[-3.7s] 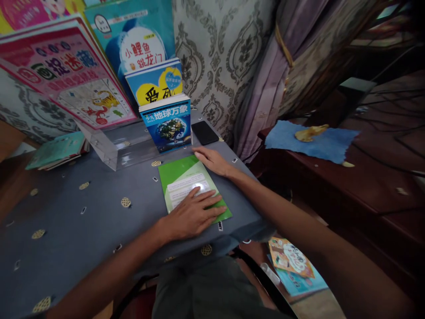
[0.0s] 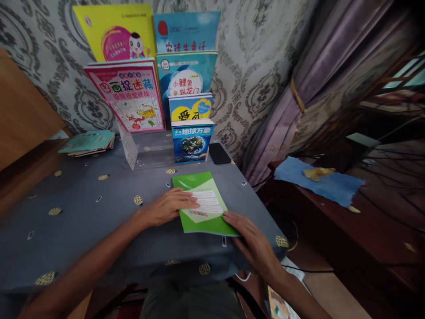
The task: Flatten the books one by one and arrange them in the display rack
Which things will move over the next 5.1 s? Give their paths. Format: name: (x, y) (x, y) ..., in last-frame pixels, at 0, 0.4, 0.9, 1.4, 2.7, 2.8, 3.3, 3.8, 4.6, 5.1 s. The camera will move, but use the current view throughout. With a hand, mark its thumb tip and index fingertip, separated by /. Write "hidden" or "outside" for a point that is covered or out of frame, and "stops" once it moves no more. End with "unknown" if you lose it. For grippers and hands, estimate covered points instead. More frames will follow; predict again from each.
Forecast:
green children's picture book: (203, 203) (218, 205) (199, 203) stops
left hand: (186, 210)/(200, 208) (191, 202)/(197, 202) (178, 180)/(171, 172) (192, 187)/(194, 183) (173, 177)/(179, 175) (173, 177)/(179, 175) (172, 177)/(179, 176) (172, 178)/(178, 177) stops
right hand: (234, 232)/(222, 218) (229, 212)/(221, 208) (213, 198)/(217, 206) (216, 195)/(221, 199) (208, 174)/(200, 171) (207, 174)/(201, 171) (207, 175)/(201, 171) (207, 175)/(200, 171) (207, 175)/(201, 171) (181, 185)/(175, 175)

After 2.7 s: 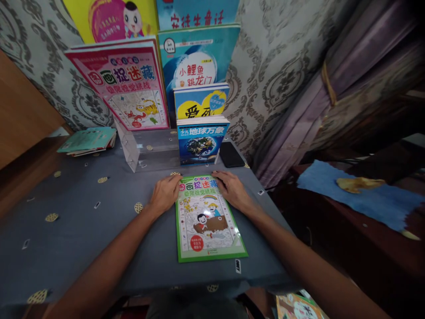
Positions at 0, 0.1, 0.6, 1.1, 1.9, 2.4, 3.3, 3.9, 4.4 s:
left hand: (177, 183)/(184, 180) (177, 183)/(184, 180) (176, 183)/(184, 181) (176, 184)/(183, 182) (178, 186)/(186, 183) (177, 185)/(186, 184) (190, 186)/(198, 184) (221, 194)/(226, 188) (229, 223)/(234, 217)
right hand: (217, 180)/(208, 176) (217, 180)/(209, 176) (216, 180)/(209, 175) (216, 180)/(208, 176) (216, 181)/(209, 176) (186, 193)/(179, 181) (216, 168)/(211, 168) stops

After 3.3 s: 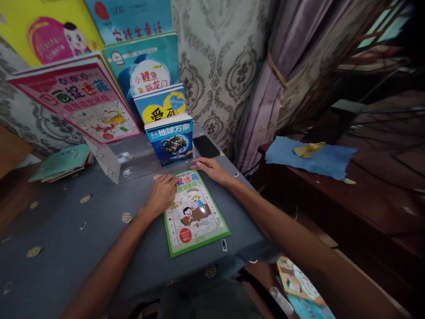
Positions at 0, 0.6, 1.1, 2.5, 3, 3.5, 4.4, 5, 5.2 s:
left hand: (173, 184)/(181, 181) (201, 185)/(206, 179) (211, 209)/(216, 203) (176, 190)/(181, 182) (175, 190)/(181, 183) (176, 191)/(182, 182) (176, 191)/(181, 182) (155, 184)/(163, 176) (156, 184)/(163, 176)
right hand: (193, 163)/(190, 163) (192, 163)/(189, 164) (192, 165)/(188, 164) (193, 169)/(189, 166) (166, 243)/(156, 215) (186, 256)/(174, 229) (187, 181)/(183, 174) (193, 177)/(187, 172) (195, 175)/(188, 170)

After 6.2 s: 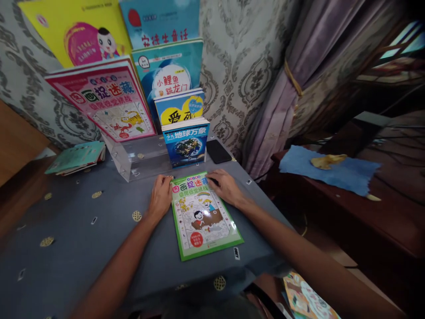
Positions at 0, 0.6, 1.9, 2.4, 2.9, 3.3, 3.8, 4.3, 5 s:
left hand: (170, 184)/(175, 179) (171, 185)/(177, 182) (184, 189)/(187, 182) (194, 196)/(189, 181) (192, 194)/(188, 182) (190, 194)/(188, 182) (190, 194)/(188, 182) (203, 225)/(209, 216) (209, 239)/(215, 226)
right hand: (208, 180)/(203, 180) (207, 180)/(201, 177) (203, 181)/(195, 177) (204, 185)/(198, 178) (219, 221)/(210, 203) (219, 247)/(211, 209) (219, 245)/(212, 209) (219, 244)/(212, 210) (210, 211)/(203, 199)

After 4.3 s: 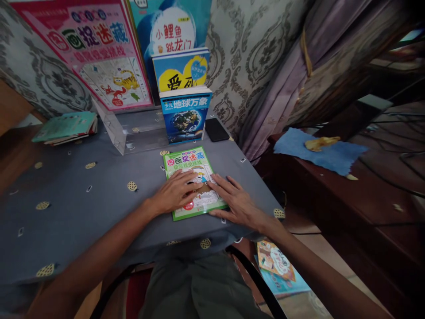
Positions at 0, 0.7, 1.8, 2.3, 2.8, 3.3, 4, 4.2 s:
left hand: (196, 194)/(202, 188) (201, 206)/(207, 196) (226, 225)/(232, 211) (222, 217)/(227, 210) (171, 170)/(170, 162) (171, 171)/(171, 162) (171, 170)/(170, 162) (173, 171)/(176, 164)
right hand: (210, 211)/(205, 181) (203, 183)/(197, 173) (196, 157)/(189, 152) (196, 162)/(193, 153) (196, 163)/(195, 154) (199, 176)/(198, 165) (204, 191)/(200, 174) (211, 181)/(206, 168)

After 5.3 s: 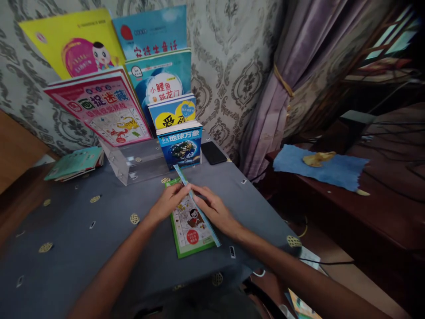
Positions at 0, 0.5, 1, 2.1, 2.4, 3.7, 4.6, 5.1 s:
green children's picture book: (191, 215) (190, 215) (198, 210) (198, 214) stops
left hand: (191, 185)/(190, 196) (191, 188)/(193, 189) (182, 194)/(184, 196) (174, 203)/(178, 196) (174, 202)/(175, 191) (196, 194)/(210, 189) (217, 242)/(230, 236) (179, 210)/(186, 201)

